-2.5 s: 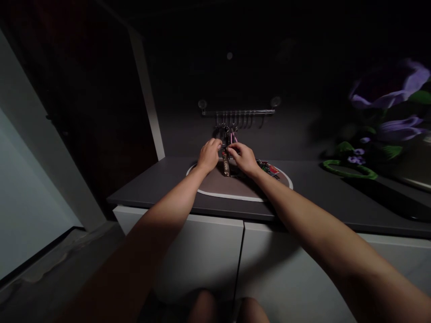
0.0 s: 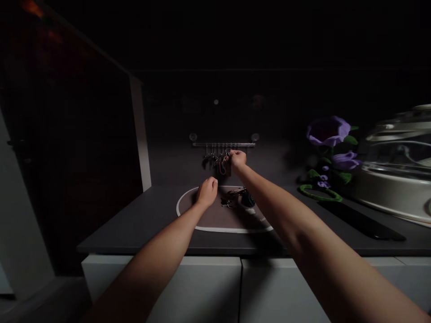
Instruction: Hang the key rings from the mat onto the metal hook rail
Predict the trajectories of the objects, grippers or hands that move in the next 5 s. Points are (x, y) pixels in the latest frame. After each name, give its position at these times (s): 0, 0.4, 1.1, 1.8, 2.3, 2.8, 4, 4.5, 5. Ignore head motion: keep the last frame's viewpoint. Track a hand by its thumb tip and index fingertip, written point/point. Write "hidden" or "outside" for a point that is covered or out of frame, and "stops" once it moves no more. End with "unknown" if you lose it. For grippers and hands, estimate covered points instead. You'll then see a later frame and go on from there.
key ring with black-headed key: (227, 204) (227, 204) (227, 204) (227, 204) (227, 204) (228, 202) (220, 192) (220, 191) (222, 195)
left hand: (216, 181)/(218, 184) (215, 180)/(217, 184) (215, 181)/(217, 185) (221, 187)/(223, 190) (227, 197)/(229, 198) (227, 200)/(227, 202) (216, 180)/(217, 183) (216, 178)/(216, 183) (220, 182)/(219, 186)
right hand: (230, 149)/(228, 152) (229, 153)/(228, 154) (230, 156)/(228, 157) (235, 159)/(233, 157) (239, 186)/(234, 181) (240, 187)/(235, 184) (237, 188)/(231, 185) (228, 189)/(225, 186) (227, 191)/(224, 191)

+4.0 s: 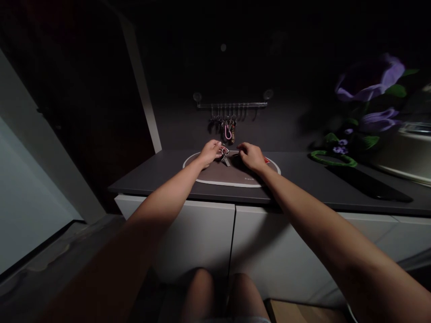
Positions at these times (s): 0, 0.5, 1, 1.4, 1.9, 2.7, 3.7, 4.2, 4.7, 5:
key ring with black-headed key: (226, 155) (225, 154) (227, 158) (228, 158) (232, 157) (235, 154) (237, 137) (239, 130) stops
left hand: (221, 142)/(222, 146) (220, 140)/(221, 145) (225, 144)/(223, 148) (226, 146)/(225, 148) (232, 148)/(230, 149) (232, 144)/(231, 145) (225, 147)/(226, 152) (224, 147)/(225, 152) (224, 148)/(225, 153) (228, 152)/(228, 154)
right hand: (242, 151)/(236, 148) (232, 150)/(229, 148) (230, 152)/(228, 152) (233, 148)/(232, 150) (234, 147)/(233, 148) (238, 142)/(239, 145) unknown

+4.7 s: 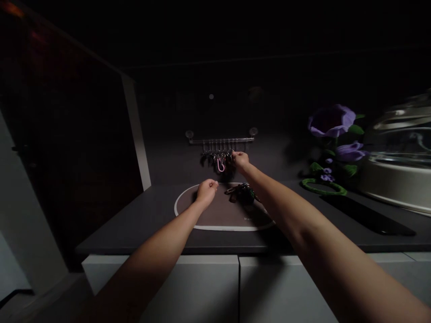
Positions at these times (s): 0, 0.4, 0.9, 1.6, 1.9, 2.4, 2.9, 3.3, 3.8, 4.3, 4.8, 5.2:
key ring with brown strap: (232, 190) (232, 190) (232, 190) (232, 188) (229, 189) (224, 181) (221, 176) (223, 176) (225, 177) (230, 182) (234, 189) (232, 188)
left hand: (217, 182)/(218, 187) (221, 186)/(222, 189) (240, 193)/(229, 201) (227, 188)/(226, 193) (224, 181)/(224, 186) (218, 174)/(221, 175) (212, 169)/(221, 169) (214, 170)/(224, 170) (214, 170)/(224, 170) (219, 178)/(225, 181) (230, 180)/(231, 178) (232, 178)/(230, 179)

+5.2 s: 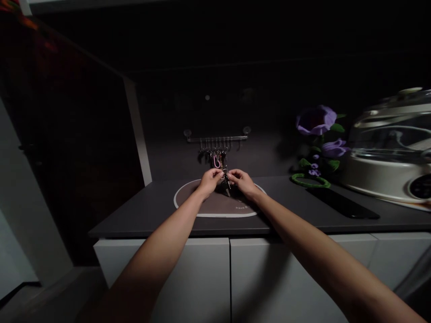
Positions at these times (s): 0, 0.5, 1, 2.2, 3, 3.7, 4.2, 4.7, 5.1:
key ring with brown strap: (226, 181) (225, 176) (230, 161) hidden (229, 160) stops
key bunch with green-black fob: (239, 188) (239, 188) (239, 188) (239, 188) (239, 188) (240, 187) (233, 181) (230, 173) (231, 173)
left hand: (225, 172)/(224, 173) (223, 171)/(224, 171) (220, 174)/(221, 175) (219, 176)/(220, 177) (235, 183)/(233, 183) (241, 192)/(234, 193) (234, 180)/(230, 177) (227, 168)/(225, 165) (225, 164)/(224, 163)
right hand: (227, 174)/(228, 174) (228, 168)/(230, 170) (232, 148)/(233, 151) unknown

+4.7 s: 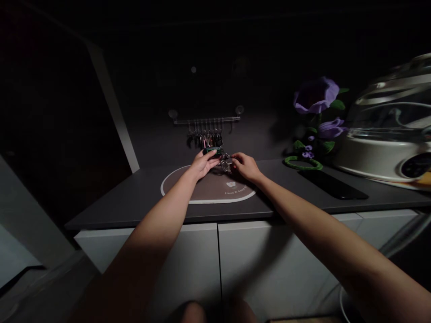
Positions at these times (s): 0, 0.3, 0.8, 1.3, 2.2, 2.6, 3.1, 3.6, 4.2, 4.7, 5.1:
key bunch with green-black fob: (221, 157) (221, 157) (222, 158) (223, 159) (231, 148) (229, 144) stops
left hand: (217, 151)/(215, 148) (214, 148)/(213, 147) (216, 149)/(215, 146) (217, 150)/(215, 147) (215, 152)/(217, 154) (210, 154)/(213, 156) (211, 154)/(213, 158) (211, 155)/(213, 159) (214, 157)/(216, 160) (220, 167)/(221, 167) (220, 170)/(222, 169)
right hand: (233, 159)/(230, 157) (231, 156)/(228, 152) (228, 160)/(228, 153) (231, 155)/(232, 156) (233, 131)/(235, 136) unknown

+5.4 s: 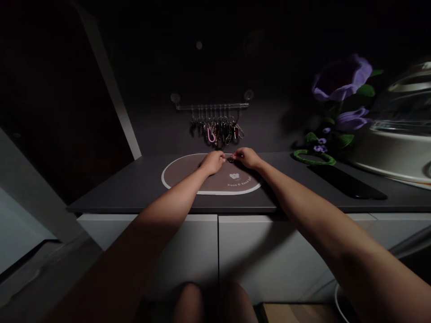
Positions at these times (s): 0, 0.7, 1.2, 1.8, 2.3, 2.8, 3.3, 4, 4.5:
key ring with red tag: (231, 159) (225, 153) (227, 152) (241, 141) (248, 119) (245, 123) stops
left hand: (224, 160)/(225, 158) (222, 146)/(225, 149) (224, 145)/(226, 147) (223, 150)/(226, 150) (222, 150)/(225, 151) (221, 150)/(224, 151) (220, 151)/(224, 152) (227, 144)/(219, 127) (202, 182)/(182, 141)
right hand: (233, 158)/(232, 159) (227, 148)/(228, 148) (228, 148)/(229, 147) (241, 135)/(243, 137) (246, 113)/(248, 115) (243, 115)/(245, 118) (243, 122)/(244, 119) (239, 130)/(240, 126) (230, 175)/(252, 138)

